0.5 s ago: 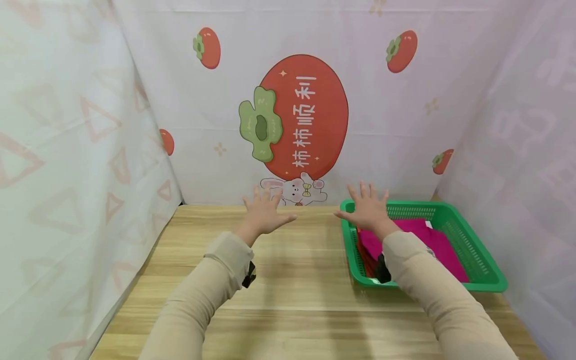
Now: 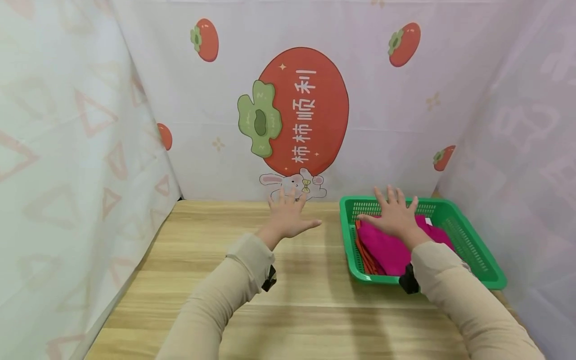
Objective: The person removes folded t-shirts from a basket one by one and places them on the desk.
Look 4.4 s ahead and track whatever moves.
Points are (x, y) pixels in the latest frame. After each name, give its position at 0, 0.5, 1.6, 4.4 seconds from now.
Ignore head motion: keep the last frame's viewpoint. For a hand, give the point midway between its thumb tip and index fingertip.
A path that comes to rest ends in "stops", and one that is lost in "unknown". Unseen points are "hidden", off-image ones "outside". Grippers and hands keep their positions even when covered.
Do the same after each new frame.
magenta folded t-shirt with black label: (400, 247) (400, 247) (400, 247) (408, 233)
left hand: (315, 207) (341, 217) (386, 253) (384, 239)

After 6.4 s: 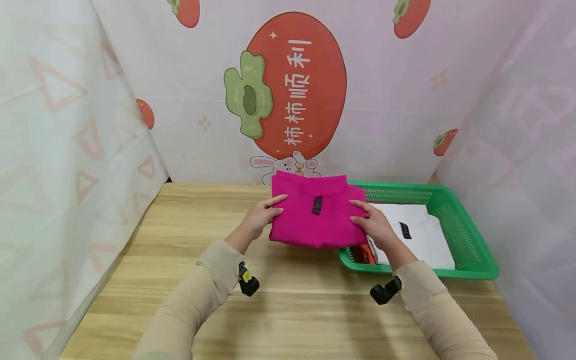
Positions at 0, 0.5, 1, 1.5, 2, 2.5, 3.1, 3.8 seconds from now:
magenta folded t-shirt with black label: (317, 211) (288, 215) (278, 221) (275, 227) stops
left hand: (285, 202) (261, 204) (253, 210) (249, 217) (246, 224) (244, 224) (242, 210) (281, 207)
right hand: (351, 209) (320, 213) (308, 218) (304, 226) (306, 232) (306, 227) (305, 209) (333, 207)

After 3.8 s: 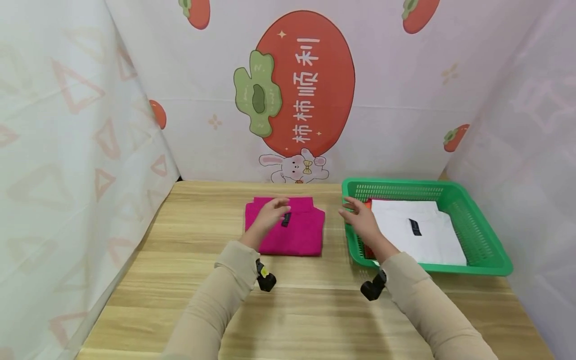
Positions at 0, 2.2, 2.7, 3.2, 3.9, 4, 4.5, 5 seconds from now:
white folded t-shirt: (417, 233) (417, 233) (417, 233) (416, 232) (416, 230) (415, 228) (405, 215) (369, 208)
left hand: (291, 204) (393, 245) (393, 247) (396, 243) (389, 232) (387, 229) (374, 218) (336, 212)

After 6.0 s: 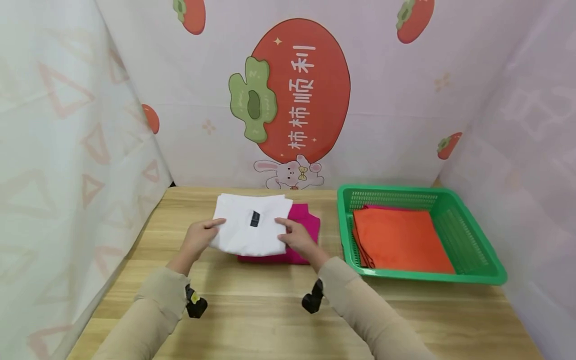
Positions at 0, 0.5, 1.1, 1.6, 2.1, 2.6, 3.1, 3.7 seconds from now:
white folded t-shirt: (252, 225) (216, 230) (202, 235) stops
left hand: (219, 225) (182, 228) (169, 235) (164, 244) unknown
right hand: (276, 229) (239, 235) (222, 245) (223, 251) (226, 240) (264, 216) (316, 206) (379, 212)

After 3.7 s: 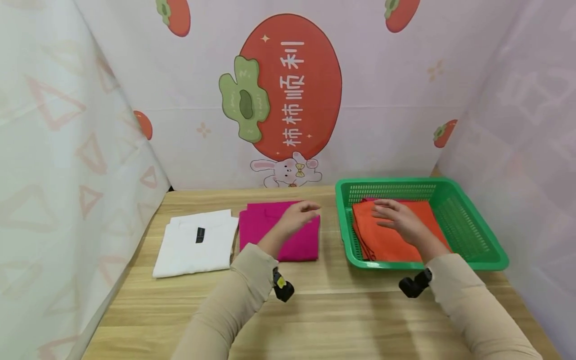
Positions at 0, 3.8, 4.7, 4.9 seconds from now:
orange folded t-shirt: (396, 236) (406, 230) (399, 228) (397, 228)
left hand: (321, 211) (388, 232) (379, 223) (377, 223)

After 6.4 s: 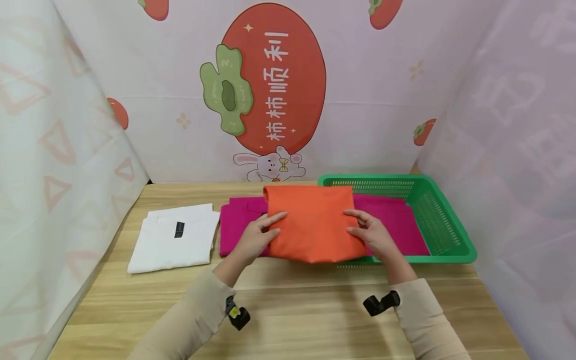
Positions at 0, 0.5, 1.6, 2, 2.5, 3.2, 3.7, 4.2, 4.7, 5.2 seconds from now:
orange folded t-shirt: (312, 223) (264, 243) (162, 310) (164, 313) (165, 312) (169, 308) stops
left hand: (284, 222) (231, 245) (127, 310) (127, 319) (131, 318) (138, 269) (244, 231) (325, 229) (363, 234) (359, 243)
right hand: (345, 220) (294, 240) (201, 315) (206, 319) (209, 317) (261, 266) (328, 230) (389, 220) unknown

